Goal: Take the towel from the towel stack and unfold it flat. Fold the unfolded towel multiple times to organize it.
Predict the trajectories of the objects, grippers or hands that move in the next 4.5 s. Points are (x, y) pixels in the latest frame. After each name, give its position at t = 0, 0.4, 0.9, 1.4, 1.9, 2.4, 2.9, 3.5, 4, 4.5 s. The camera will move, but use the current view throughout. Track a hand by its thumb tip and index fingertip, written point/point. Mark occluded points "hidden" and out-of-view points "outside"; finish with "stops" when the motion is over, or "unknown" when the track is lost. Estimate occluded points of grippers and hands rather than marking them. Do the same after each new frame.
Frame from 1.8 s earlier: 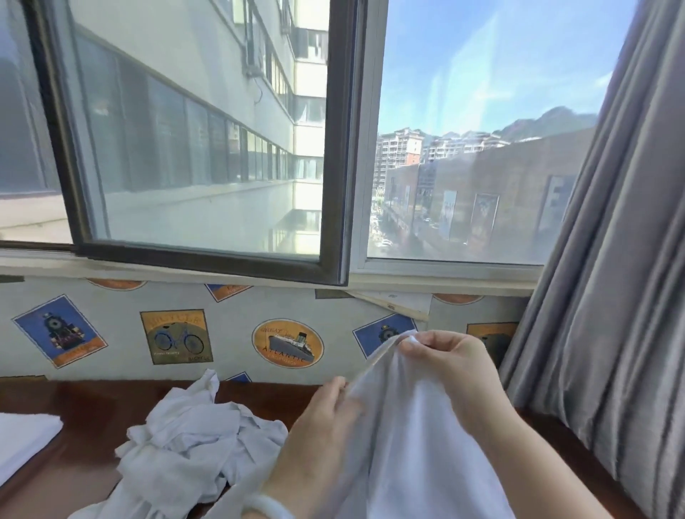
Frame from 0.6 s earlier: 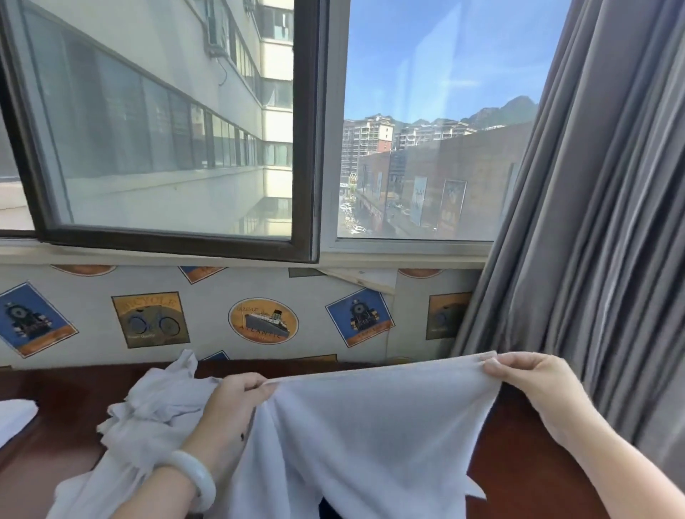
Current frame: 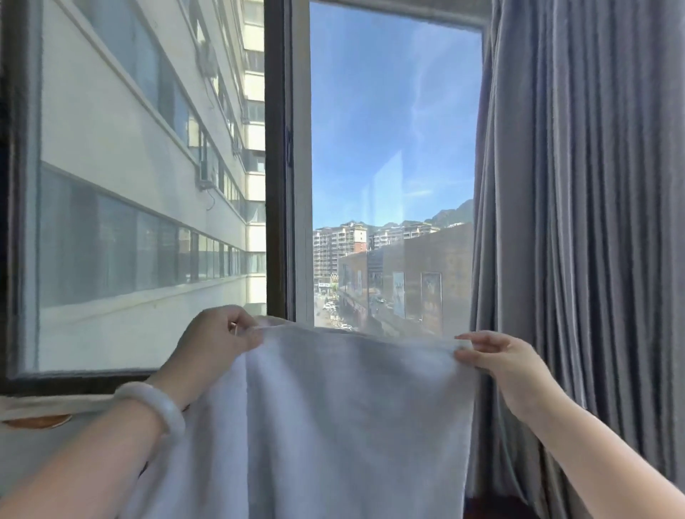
large white bath towel: (337, 433) outside (322, 507) outside outside outside outside outside stops
left hand: (264, 334)/(257, 339) (254, 483)/(267, 482) (252, 358)/(266, 357) outside outside outside outside outside outside outside
right hand: (452, 358)/(456, 342) (467, 481)/(471, 468) (422, 375)/(428, 368) outside outside outside outside outside outside outside

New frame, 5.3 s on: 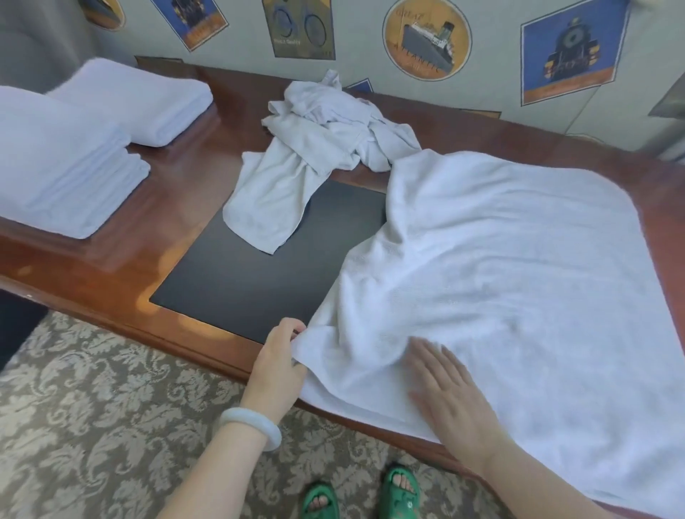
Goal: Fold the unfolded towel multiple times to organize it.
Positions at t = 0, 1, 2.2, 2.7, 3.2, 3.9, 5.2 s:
large white bath towel: (503, 316) (464, 310) (479, 313) (469, 296) (480, 305) (484, 318) (496, 341)
left hand: (298, 357)/(310, 339) (267, 358)/(281, 339) (243, 372)/(280, 355) (223, 378)/(248, 355) (312, 280)/(295, 284) (320, 279)/(318, 285) (395, 338)/(401, 316)
right hand: (415, 388)/(411, 349) (389, 400)/(382, 384) (394, 430)/(376, 412) (431, 370)/(432, 335) (486, 366)/(488, 338) (416, 353)/(413, 319) (471, 365)/(478, 346)

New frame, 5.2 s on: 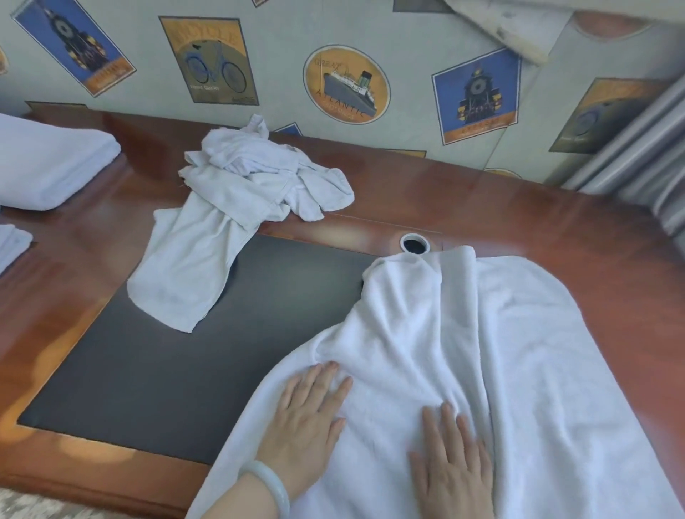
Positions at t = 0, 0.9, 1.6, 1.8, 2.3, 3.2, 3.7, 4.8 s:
large white bath towel: (444, 407) (457, 325) (420, 265) (413, 278) (406, 284) (408, 272) (416, 276) (405, 269)
left hand: (338, 419)/(344, 387) (339, 277)/(341, 276) (367, 246)/(358, 232) (358, 239)/(362, 221) (323, 221)/(328, 224) (304, 172)/(323, 173) (294, 183)/(318, 186) (312, 199)/(305, 192)
right hand: (422, 441)/(428, 411) (398, 310)/(402, 301) (367, 219)/(368, 221) (374, 222)/(369, 217) (384, 248)/(375, 239) (414, 238)/(402, 239) (423, 239)/(425, 238) (435, 230)/(441, 225)

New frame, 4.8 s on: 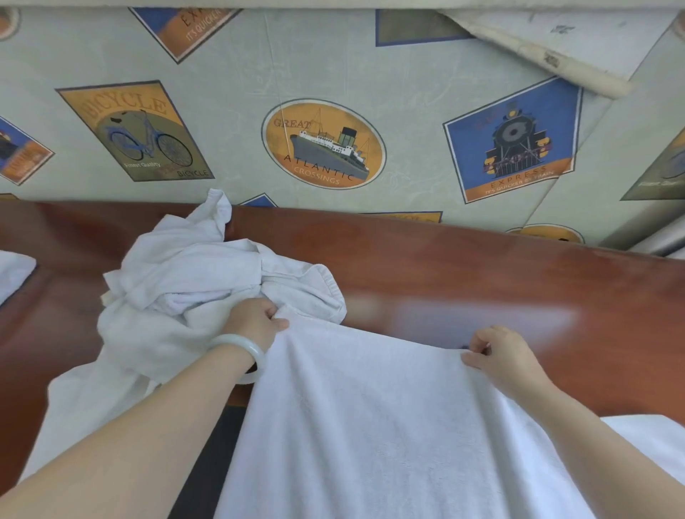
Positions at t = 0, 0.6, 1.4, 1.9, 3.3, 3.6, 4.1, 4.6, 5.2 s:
large white bath towel: (428, 455) (415, 487) outside (514, 515) (528, 492) (545, 496) (548, 447) (542, 441) (534, 446)
left hand: (283, 325)/(268, 325) (313, 378)/(299, 340) (441, 477)/(428, 423) (508, 447)/(488, 400) (514, 433)/(484, 395) (524, 416)/(554, 375) (561, 374)/(551, 372) (531, 365)/(514, 360) (518, 384)/(503, 365)
right hand: (468, 359)/(479, 359) (418, 412)/(421, 367) outside/(550, 500) outside outside (655, 480)/(675, 465) outside outside outside

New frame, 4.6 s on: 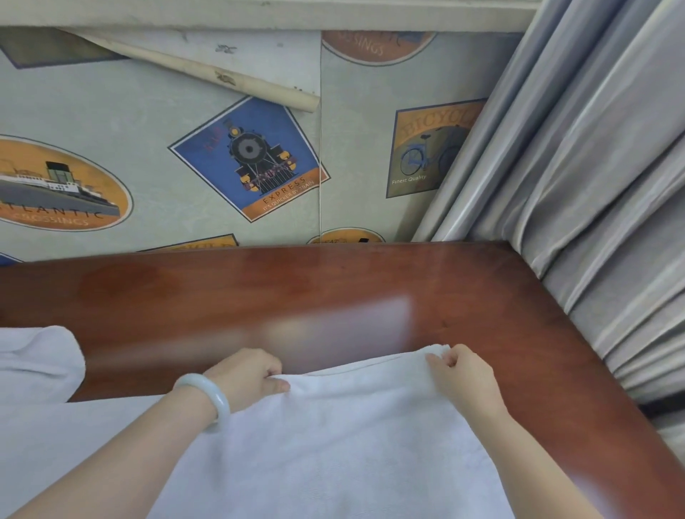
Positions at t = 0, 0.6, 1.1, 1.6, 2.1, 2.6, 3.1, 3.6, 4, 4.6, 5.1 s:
large white bath towel: (289, 465) (283, 474) (270, 463) (238, 486) (227, 493) (179, 512) (217, 481) (199, 504) (212, 503) outside outside
left hand: (288, 383)/(261, 385) (268, 409)/(250, 394) (274, 375)/(260, 375) (219, 402)/(211, 385) (145, 405)/(136, 389) (61, 421)/(16, 421) outside (293, 447)/(289, 413) (307, 420)/(295, 380) (257, 452)/(247, 395) outside/(368, 513)
right hand: (442, 357)/(447, 370) (437, 369)/(441, 361) (437, 343)/(445, 332) (268, 428)/(265, 400) (248, 437)/(260, 397) (176, 444)/(198, 400) (97, 491)/(114, 433) (332, 418)/(339, 394) (384, 405)/(392, 356) (409, 455)/(410, 403) outside

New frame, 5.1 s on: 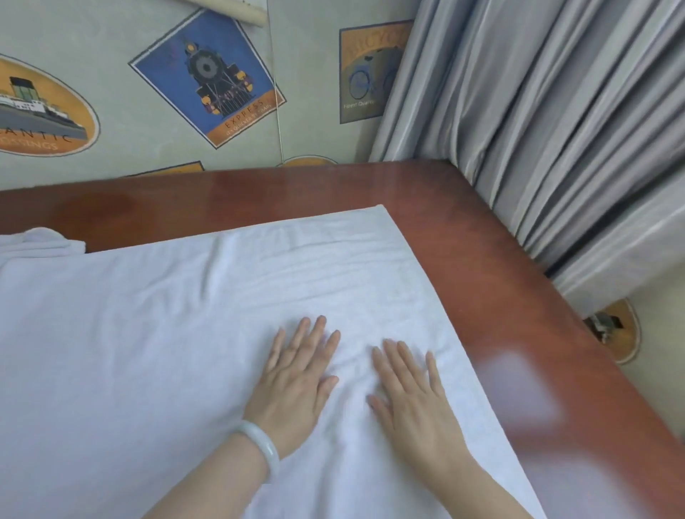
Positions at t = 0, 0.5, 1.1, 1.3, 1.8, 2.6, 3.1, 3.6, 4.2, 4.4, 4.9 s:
large white bath towel: (225, 391) (257, 429) (284, 440) (297, 440) (302, 447) (267, 512) (241, 460) outside outside outside outside
left hand: (329, 375)/(328, 335) (391, 417)/(389, 387) (429, 460)/(431, 412) (427, 460)/(434, 412) (469, 506)/(458, 449) outside (170, 485)/(165, 417) outside outside outside outside
right hand: (375, 391)/(377, 348) outside/(506, 514) outside outside outside (415, 492)/(412, 426) (284, 434)/(290, 377) outside outside outside outside

